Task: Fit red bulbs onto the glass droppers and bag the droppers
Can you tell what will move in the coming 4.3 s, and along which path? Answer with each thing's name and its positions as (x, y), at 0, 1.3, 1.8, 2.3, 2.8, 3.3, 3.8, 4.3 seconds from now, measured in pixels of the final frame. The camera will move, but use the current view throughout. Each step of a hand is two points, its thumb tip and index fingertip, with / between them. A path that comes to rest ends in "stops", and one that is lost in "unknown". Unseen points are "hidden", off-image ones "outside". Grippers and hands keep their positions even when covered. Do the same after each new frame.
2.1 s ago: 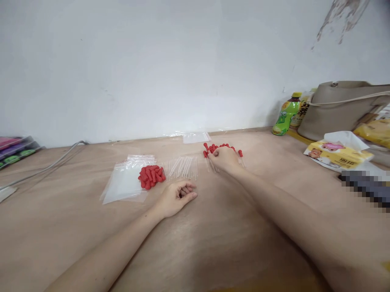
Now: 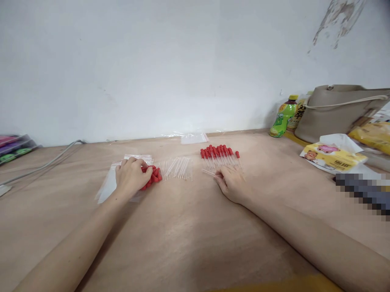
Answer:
glass dropper tube: (211, 174) (202, 184) (203, 191) (203, 192) (202, 194) (202, 194) (221, 172) (213, 161)
red rubber bulb: (145, 170) (187, 185) (191, 192) (189, 193) (188, 196) (190, 196) (215, 157) (209, 149)
left hand: (151, 167)/(147, 169) (190, 187)/(192, 186) (193, 194)/(197, 195) (195, 196)/(196, 194) (195, 198)/(198, 197) (195, 198)/(199, 196) (193, 194)/(193, 187) (193, 194)/(193, 192)
right hand: (218, 176)/(217, 177) (211, 187)/(203, 185) (209, 191)/(202, 191) (209, 191)/(205, 193) (206, 192)/(206, 197) (202, 192)/(204, 202) (218, 168)/(217, 172) (210, 153)/(213, 159)

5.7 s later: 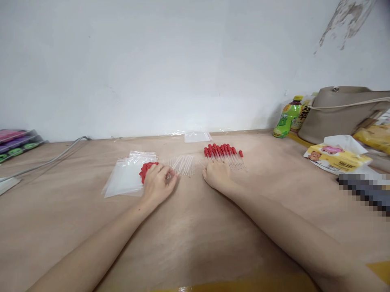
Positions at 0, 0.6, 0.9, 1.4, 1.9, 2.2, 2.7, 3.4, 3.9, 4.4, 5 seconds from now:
glass dropper tube: (203, 169) (215, 172) (214, 174) (204, 182) (204, 186) (204, 189) (202, 191) (205, 188) (230, 157) hidden hidden
red rubber bulb: hidden (161, 173) (175, 173) (190, 184) (191, 187) (192, 190) (189, 192) (192, 184) (227, 147) hidden hidden
left hand: (177, 176)/(173, 179) (163, 173)/(164, 175) (175, 175)/(177, 173) (194, 187)/(195, 181) (193, 188)/(195, 191) (195, 192)/(197, 194) (196, 195)/(197, 193) (192, 189)/(195, 180) (192, 188)/(193, 189) stops

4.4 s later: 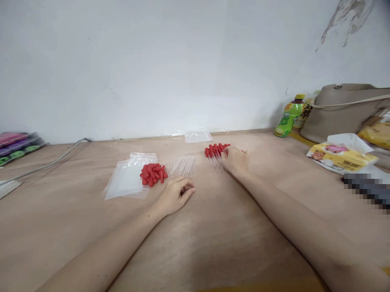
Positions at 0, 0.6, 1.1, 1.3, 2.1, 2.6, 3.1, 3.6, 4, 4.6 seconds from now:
glass dropper tube: hidden hidden (191, 165) (196, 160) (219, 175) (215, 174) (214, 175) (209, 183) (206, 184) (207, 188)
red rubber bulb: hidden hidden hidden hidden hidden (165, 176) (169, 180) (191, 184) (191, 184) (195, 190)
left hand: (193, 189)/(194, 190) (193, 189)/(193, 191) (190, 187)/(190, 188) (172, 172)/(169, 173) (171, 172)/(172, 174) (173, 177)/(170, 175) (173, 182)/(173, 183) (195, 187)/(191, 187) (195, 186)/(195, 182) (197, 190)/(200, 192)
right hand: (224, 153)/(223, 153) (190, 166)/(194, 167) (190, 165)/(194, 167) (197, 162)/(199, 167) (223, 178)/(217, 175) (222, 180)/(215, 178) (221, 180)/(216, 179) (216, 185)/(215, 186) (214, 188)/(211, 188) (214, 188)/(210, 190)

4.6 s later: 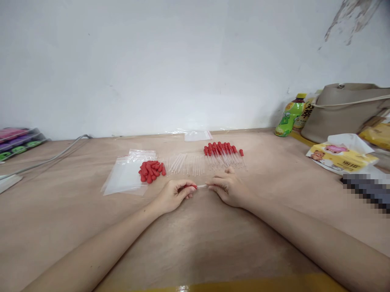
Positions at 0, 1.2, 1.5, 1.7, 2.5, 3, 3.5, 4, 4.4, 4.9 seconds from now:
glass dropper tube: (205, 186) (204, 192) (203, 193) (204, 193) (234, 157) hidden hidden hidden hidden hidden
red rubber bulb: (193, 187) (190, 193) (190, 194) (191, 194) (229, 146) hidden hidden hidden hidden hidden
glass dropper tube: hidden hidden hidden hidden hidden hidden (200, 165) (211, 162) (214, 173) (213, 172)
left hand: (194, 188)/(197, 189) (196, 196)/(198, 194) (197, 197)/(199, 194) (198, 196)/(200, 194) (196, 194)/(199, 191) (197, 193)/(200, 191) (196, 193)/(199, 192) (164, 164)/(160, 163) (152, 165)/(144, 165) (155, 163)/(153, 160)
right hand: (211, 186)/(208, 188) (208, 190)/(212, 198) (205, 190)/(208, 200) (207, 192)/(212, 202) (229, 152)/(231, 156) (210, 157)/(213, 162) (201, 159)/(204, 160) (212, 163)/(212, 165) (222, 176)/(221, 178) (220, 176)/(214, 171)

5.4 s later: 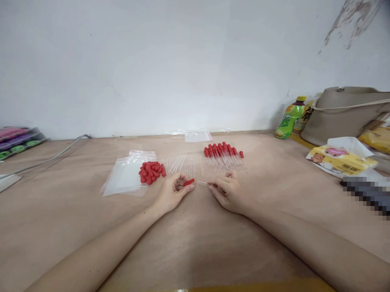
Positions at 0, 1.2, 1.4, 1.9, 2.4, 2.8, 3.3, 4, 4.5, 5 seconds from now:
glass dropper tube: (206, 183) (205, 190) (205, 191) (205, 188) (204, 191) (209, 186) (237, 159) hidden hidden hidden
red rubber bulb: (189, 182) (192, 191) (192, 192) (191, 188) (192, 192) (195, 186) (234, 150) hidden hidden hidden
glass dropper tube: hidden hidden hidden hidden hidden hidden hidden (201, 167) (207, 170) (213, 172)
left hand: (194, 186)/(189, 183) (196, 193)/(199, 194) (197, 194)/(200, 194) (196, 193)/(197, 190) (197, 195)/(198, 191) (195, 192)/(195, 181) (195, 194)/(196, 191) (195, 193)/(197, 191) (167, 170)/(162, 171) (180, 180)/(175, 181)
right hand: (213, 187)/(209, 185) (211, 191)/(205, 191) (211, 190)/(207, 192) (213, 188)/(210, 190) (207, 189)/(210, 194) (212, 186)/(214, 188) (233, 152)/(235, 157) (203, 164)/(207, 166) (207, 168)/(210, 169) (220, 174)/(219, 176)

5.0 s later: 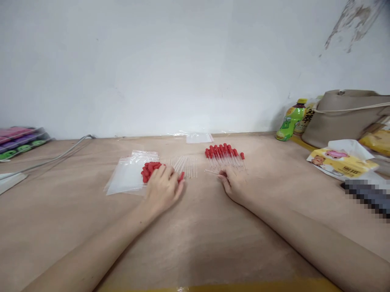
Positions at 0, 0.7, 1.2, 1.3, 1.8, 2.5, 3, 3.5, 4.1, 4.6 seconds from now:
glass dropper tube: (214, 173) (205, 183) (206, 189) (206, 189) (205, 194) (208, 190) (244, 154) (240, 161) hidden hidden
red rubber bulb: (182, 176) (192, 183) (194, 189) (194, 190) (192, 195) (195, 188) (238, 145) (235, 150) hidden hidden
glass dropper tube: hidden hidden hidden hidden hidden hidden hidden (199, 167) (197, 167) (210, 173)
left hand: (182, 180)/(177, 181) (194, 184)/(196, 184) (196, 190)/(199, 191) (197, 192)/(200, 193) (197, 197)/(200, 196) (195, 192)/(198, 185) (194, 191)/(196, 189) (194, 191)/(196, 189) (192, 189)/(195, 189) (167, 168)/(164, 171)
right hand: (221, 175)/(220, 177) (214, 186)/(208, 184) (212, 189)/(206, 189) (213, 188)/(208, 190) (209, 193)/(211, 199) (209, 189)/(213, 195) (241, 152)/(243, 157) (235, 155)/(237, 158) (200, 164)/(204, 166) (215, 177)/(218, 179)

